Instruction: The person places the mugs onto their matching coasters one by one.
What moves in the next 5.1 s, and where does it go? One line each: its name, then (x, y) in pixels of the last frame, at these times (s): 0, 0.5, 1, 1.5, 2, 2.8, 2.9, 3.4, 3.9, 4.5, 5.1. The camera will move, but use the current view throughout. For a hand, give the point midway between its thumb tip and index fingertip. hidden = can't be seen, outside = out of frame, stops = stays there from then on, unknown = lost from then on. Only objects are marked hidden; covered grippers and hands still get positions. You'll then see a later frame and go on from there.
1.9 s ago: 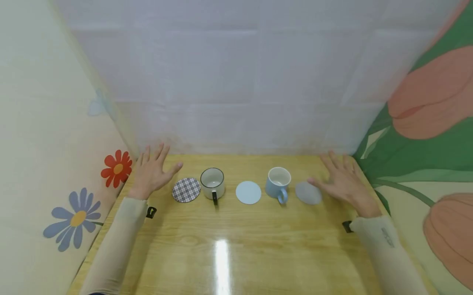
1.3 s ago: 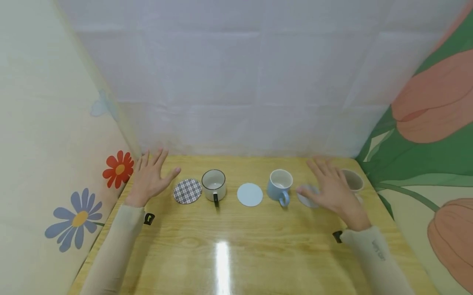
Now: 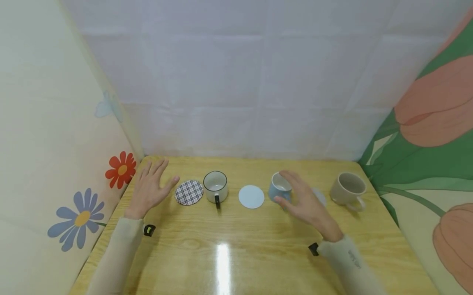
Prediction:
left hand: (174, 171) (174, 172) (176, 175) (178, 178) (181, 182) (183, 190) (183, 190) (183, 192) stops
right hand: (282, 186) (270, 191) (262, 195) (255, 197) (248, 199) (240, 202) (239, 203) (234, 204) (229, 206) (226, 204) (222, 205)

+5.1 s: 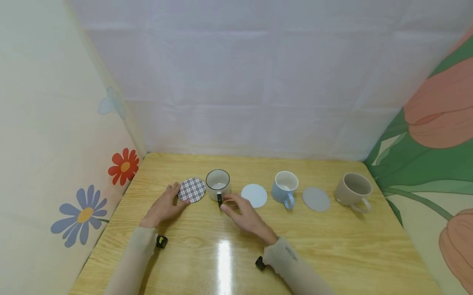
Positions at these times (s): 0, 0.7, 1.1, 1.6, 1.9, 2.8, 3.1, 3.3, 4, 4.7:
white mug with black rim and handle: (219, 185) (219, 185) (219, 185) (218, 185) (219, 185) (218, 185) (218, 183) (217, 182) (213, 180) (208, 179)
right hand: (224, 204) (221, 206) (218, 207) (219, 205) (219, 205) (221, 204) (220, 202) (220, 201) (217, 199) (213, 198)

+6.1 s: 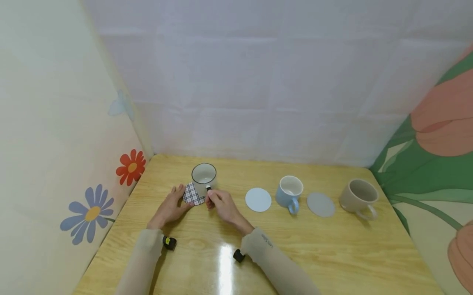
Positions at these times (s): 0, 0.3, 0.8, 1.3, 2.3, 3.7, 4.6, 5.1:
white mug with black rim and handle: (205, 179) (203, 179) (200, 179) (197, 179) (196, 181) stops
right hand: (209, 198) (208, 198) (205, 198) (204, 198) stops

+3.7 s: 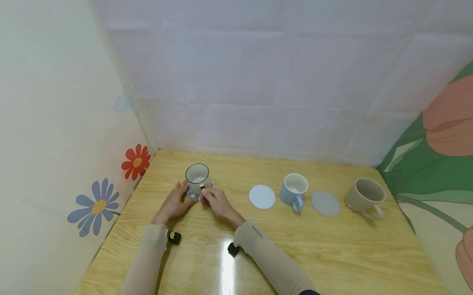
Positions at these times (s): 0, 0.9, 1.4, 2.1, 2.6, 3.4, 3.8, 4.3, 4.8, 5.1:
right hand: (204, 197) (203, 197) (204, 194) (209, 192) (214, 194) (225, 193) (230, 191) (237, 190) (245, 189) (254, 187)

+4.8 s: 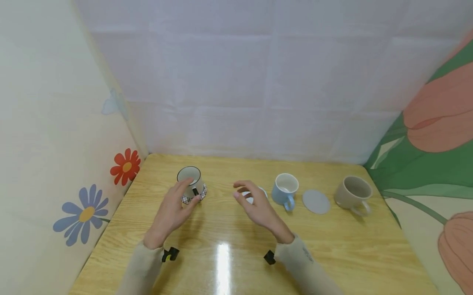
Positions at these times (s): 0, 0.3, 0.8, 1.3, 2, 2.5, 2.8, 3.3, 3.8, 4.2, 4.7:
left hand: (199, 189) (202, 189) (208, 188) (214, 187) (223, 187) (230, 189) (234, 191) (239, 192) (241, 192) (243, 193) (245, 194)
right hand: (237, 190) (246, 188) (258, 186) (268, 187) (283, 188) (290, 189) (293, 190) (296, 192) (298, 195) (299, 198) (296, 201)

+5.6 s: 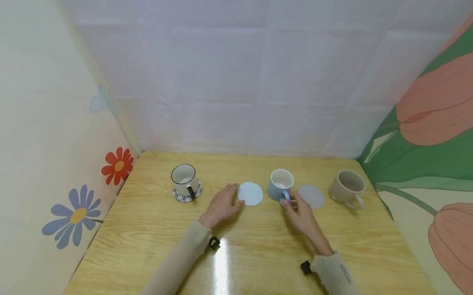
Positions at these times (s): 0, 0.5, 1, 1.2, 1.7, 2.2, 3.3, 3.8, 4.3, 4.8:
light blue mug: (281, 184) (281, 184) (280, 185) (280, 185) (280, 183) (279, 182) (275, 180) (273, 179) (270, 180) (267, 181)
right hand: (288, 199) (287, 200) (288, 201) (288, 202) (288, 200) (287, 200) (284, 199) (284, 199) (281, 199) (279, 199)

